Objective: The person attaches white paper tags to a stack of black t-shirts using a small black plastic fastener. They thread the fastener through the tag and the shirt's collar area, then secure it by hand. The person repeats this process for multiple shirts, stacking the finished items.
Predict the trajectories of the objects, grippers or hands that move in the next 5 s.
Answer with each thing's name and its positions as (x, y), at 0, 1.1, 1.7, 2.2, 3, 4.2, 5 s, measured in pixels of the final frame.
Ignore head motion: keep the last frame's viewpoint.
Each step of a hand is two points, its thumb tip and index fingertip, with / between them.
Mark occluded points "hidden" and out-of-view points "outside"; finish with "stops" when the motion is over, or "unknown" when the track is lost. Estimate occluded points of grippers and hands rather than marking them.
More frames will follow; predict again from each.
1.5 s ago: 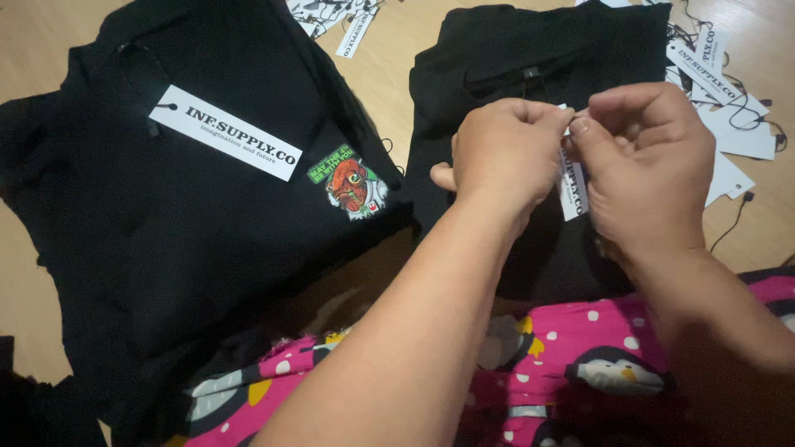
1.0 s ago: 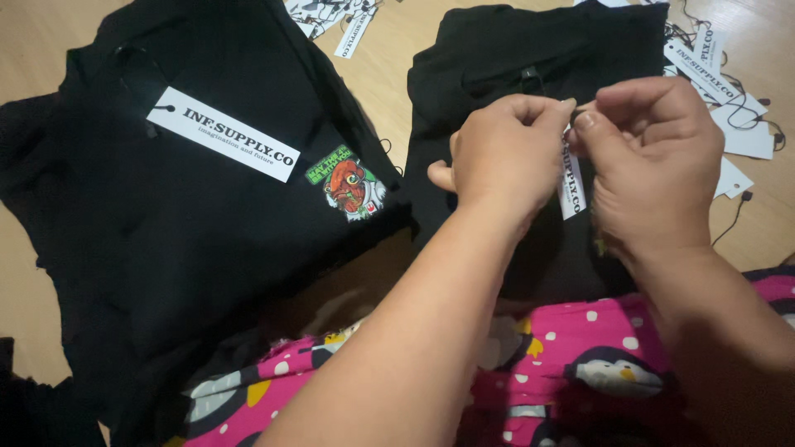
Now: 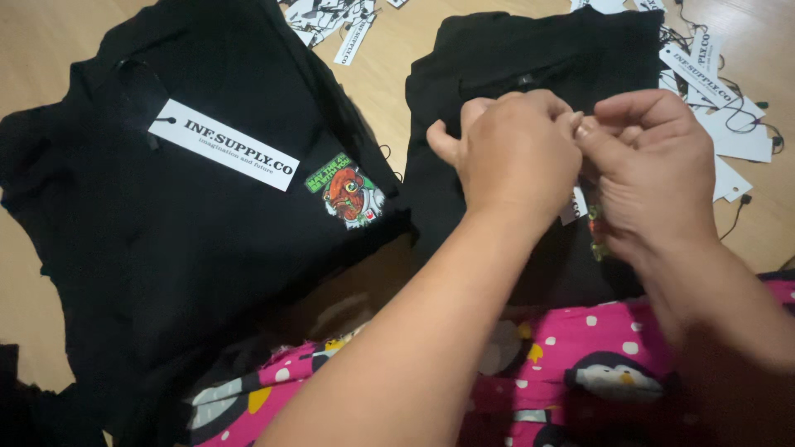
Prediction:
left hand: (572, 119)/(577, 137) (565, 118)/(568, 142) (561, 128)/(566, 126) (569, 113)/(569, 135) (570, 108)/(571, 129) (567, 117)/(569, 144) (567, 109)/(573, 123)
right hand: (572, 120)/(601, 112) (569, 124)/(586, 112) (573, 116)/(574, 122) (580, 108)/(577, 116) (577, 113)/(582, 125) (582, 119)/(583, 119) (582, 117)/(577, 116)

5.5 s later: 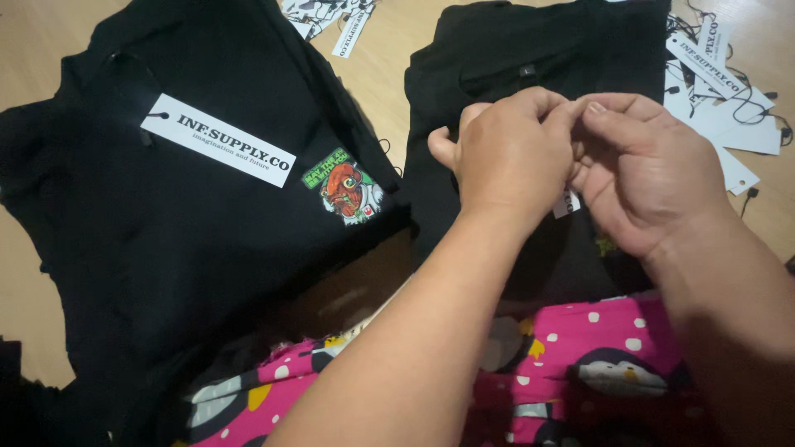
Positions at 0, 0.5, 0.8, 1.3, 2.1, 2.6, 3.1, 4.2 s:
white paper tag with black fastener: (568, 200) (569, 200) (569, 200) (566, 193) (570, 186) (571, 179) (559, 103) (548, 88)
left hand: (579, 102)/(572, 125) (566, 107)/(569, 134) (570, 112)/(567, 138) (572, 113)/(571, 122) (580, 115)/(579, 139) (567, 110)/(568, 133) (565, 119)/(575, 136) (562, 99)/(567, 124)
right hand: (587, 108)/(584, 107) (586, 113)/(579, 113) (584, 115)/(586, 117) (586, 116)/(581, 118) (583, 121)/(582, 126) (574, 134)/(570, 126) (575, 123)/(581, 123) (575, 116)/(579, 105)

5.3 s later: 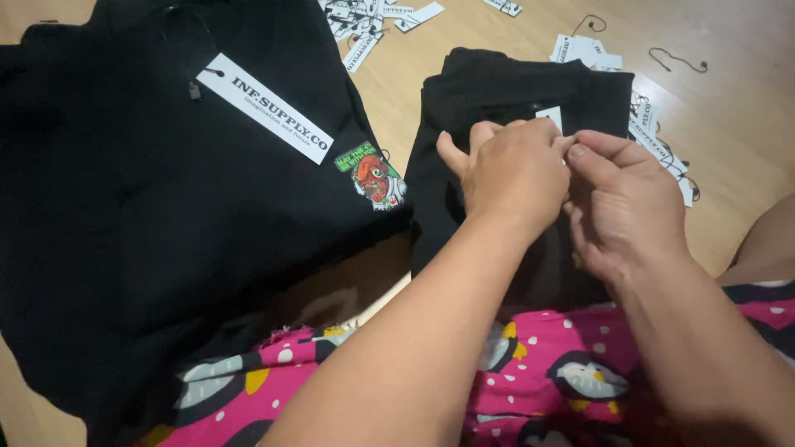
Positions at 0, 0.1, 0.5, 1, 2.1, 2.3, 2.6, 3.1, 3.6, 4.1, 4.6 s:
black t-shirt with orange and green lettering: (522, 112) (522, 112) (522, 112) (522, 112) (522, 112) (522, 112) (522, 112) (522, 112) (522, 112) (522, 185) (525, 181)
white paper tag with black fastener: (551, 119) (551, 118) (549, 121) (550, 126) (552, 124) (548, 121) (549, 123) (546, 119) (550, 151) stops
left hand: (555, 142)/(559, 163) (569, 136)/(563, 165) (556, 141)/(556, 168) (548, 147)/(553, 163) (554, 151)/(550, 164) (555, 144)/(557, 166) (558, 148)/(558, 161) (560, 148)/(567, 161) (479, 191)/(433, 157) (482, 194)/(439, 184) (485, 200)/(435, 194)
right hand: (571, 146)/(581, 138) (571, 144)/(583, 137) (564, 153)/(576, 143) (560, 155)/(569, 157) (562, 151)/(571, 154) (568, 152)/(573, 152) (565, 161)/(561, 160) (568, 152)/(571, 155) (561, 191)/(577, 170) (577, 196)/(604, 175) (577, 195)/(637, 169)

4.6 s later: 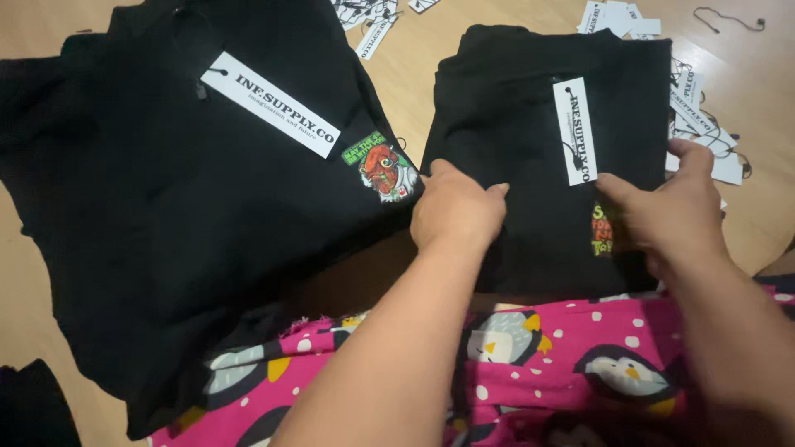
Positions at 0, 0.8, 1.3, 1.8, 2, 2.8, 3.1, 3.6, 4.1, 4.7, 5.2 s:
black t-shirt with orange and green lettering: (547, 164) (557, 166) (561, 167) (419, 124) (269, 119) (224, 152) (242, 134) stops
white paper tag with black fastener: (575, 130) (587, 132) (602, 125) (463, 53) (301, 24) (234, 53) (220, 53) stops
left hand: (502, 187)/(451, 182) (490, 197)/(451, 190) (507, 126)/(466, 130) (304, 92)/(273, 54) (106, 101)/(87, 69) (141, 202)/(117, 183) (249, 122)/(217, 76) (257, 57)/(148, 0) (196, 44)/(113, 27) (502, 193)/(501, 151) (607, 232)/(610, 170)
right hand: (604, 177)/(673, 146) (623, 168)/(657, 178) (637, 165)/(658, 166) (523, 94)/(532, 72) (396, 58)/(415, 42) (309, 91)/(348, 17) (273, 119)/(284, 67) (275, 120)/(284, 62) (273, 133)/(287, 69) (512, 185)/(511, 151) (614, 187)/(614, 150)

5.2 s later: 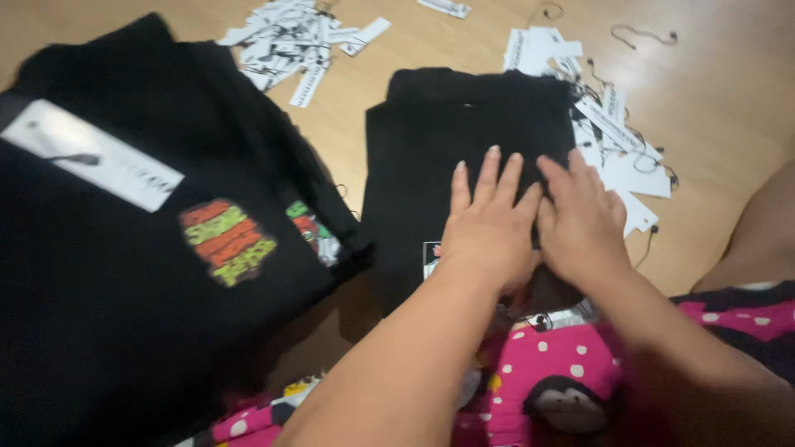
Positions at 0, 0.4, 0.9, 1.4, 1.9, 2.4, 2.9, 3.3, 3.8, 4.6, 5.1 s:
white paper tag with black fastener: hidden hidden hidden (590, 197) (641, 141) (565, 163) (572, 174) (558, 196) (564, 207) (573, 193) (569, 156)
left hand: (538, 251)/(536, 186) (577, 260)/(571, 191) (565, 232)/(563, 211) (563, 233)/(560, 215) (585, 186)/(543, 129) (558, 166)/(546, 187) (535, 165)/(533, 168) (530, 176)/(528, 181) (534, 163)/(529, 189) (499, 159)/(513, 163) (546, 178)/(539, 185)
right hand: (547, 198)/(543, 158) (576, 198)/(579, 172) (583, 182)/(590, 165) (611, 180)/(606, 182) (701, 100)/(712, 89) (556, 149)/(558, 136) (571, 135)/(576, 118) (521, 155)/(532, 138) (539, 147)/(529, 137) (564, 173)/(557, 136) (578, 118)/(587, 115)

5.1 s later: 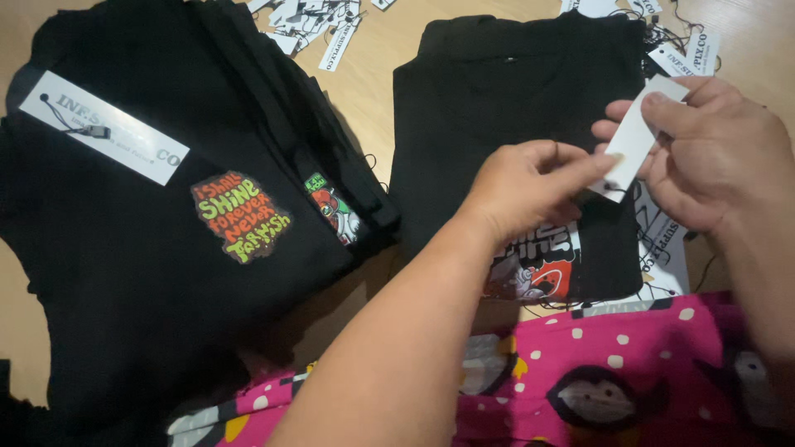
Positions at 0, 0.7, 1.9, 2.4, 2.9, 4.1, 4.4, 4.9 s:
white paper tag with black fastener: (637, 138) (615, 104) (705, 66) (747, 55) (747, 50) (618, 109) (616, 145) (614, 203)
left hand: (610, 161)/(598, 170) (576, 118)/(565, 170) (568, 134)/(572, 162) (630, 139)/(626, 175) (659, 144)/(631, 142) (558, 150)/(560, 162) (552, 151)/(551, 170) (583, 146)/(570, 137)
right hand: (650, 96)/(661, 92) (568, 155)/(574, 150) (673, 81)/(675, 124) (737, 61)/(709, 109) (734, 64)/(662, 70) (618, 120)/(674, 26) (554, 169)/(535, 160) (570, 135)/(569, 146)

